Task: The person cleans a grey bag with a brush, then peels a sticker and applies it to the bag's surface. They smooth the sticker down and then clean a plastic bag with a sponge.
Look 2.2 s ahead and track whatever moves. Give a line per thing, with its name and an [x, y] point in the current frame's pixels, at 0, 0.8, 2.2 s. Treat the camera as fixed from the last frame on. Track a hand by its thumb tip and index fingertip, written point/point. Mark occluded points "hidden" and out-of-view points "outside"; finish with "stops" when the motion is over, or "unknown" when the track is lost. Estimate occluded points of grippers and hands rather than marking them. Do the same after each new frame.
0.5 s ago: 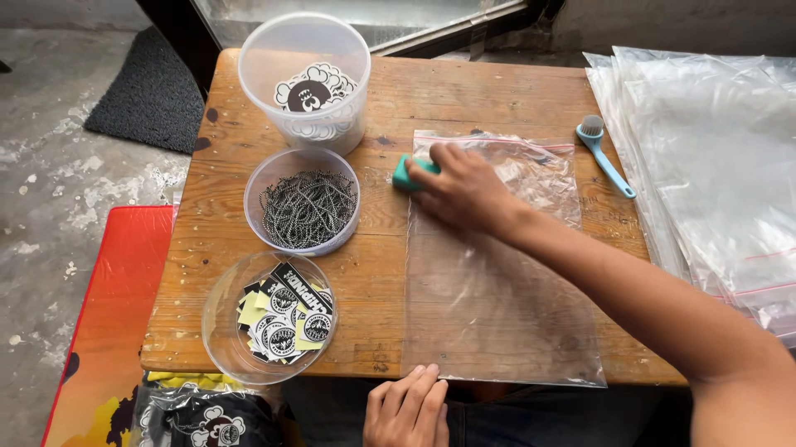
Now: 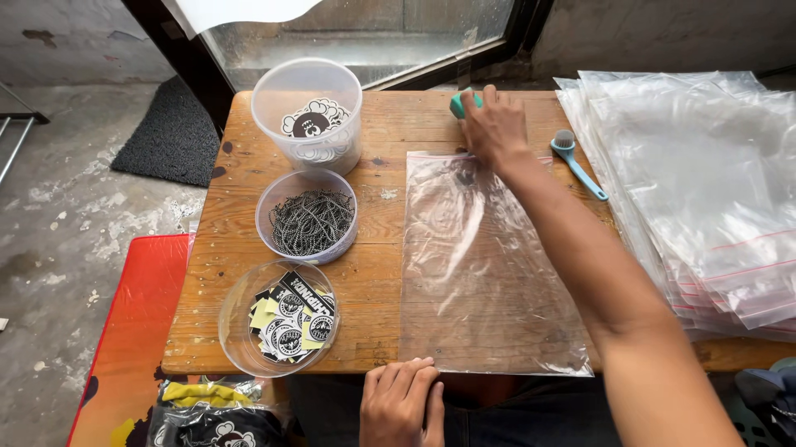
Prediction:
green sponge with dark scrub pad: [470, 106] [465, 97] [491, 113]
clear plastic zip bag: [490, 264] [490, 264] [648, 308]
left hand: [439, 381]/[439, 377] [445, 315]/[446, 306] [483, 373]/[464, 309]
right hand: [462, 121]/[469, 97] [476, 107]/[496, 88] [696, 252]/[697, 219]

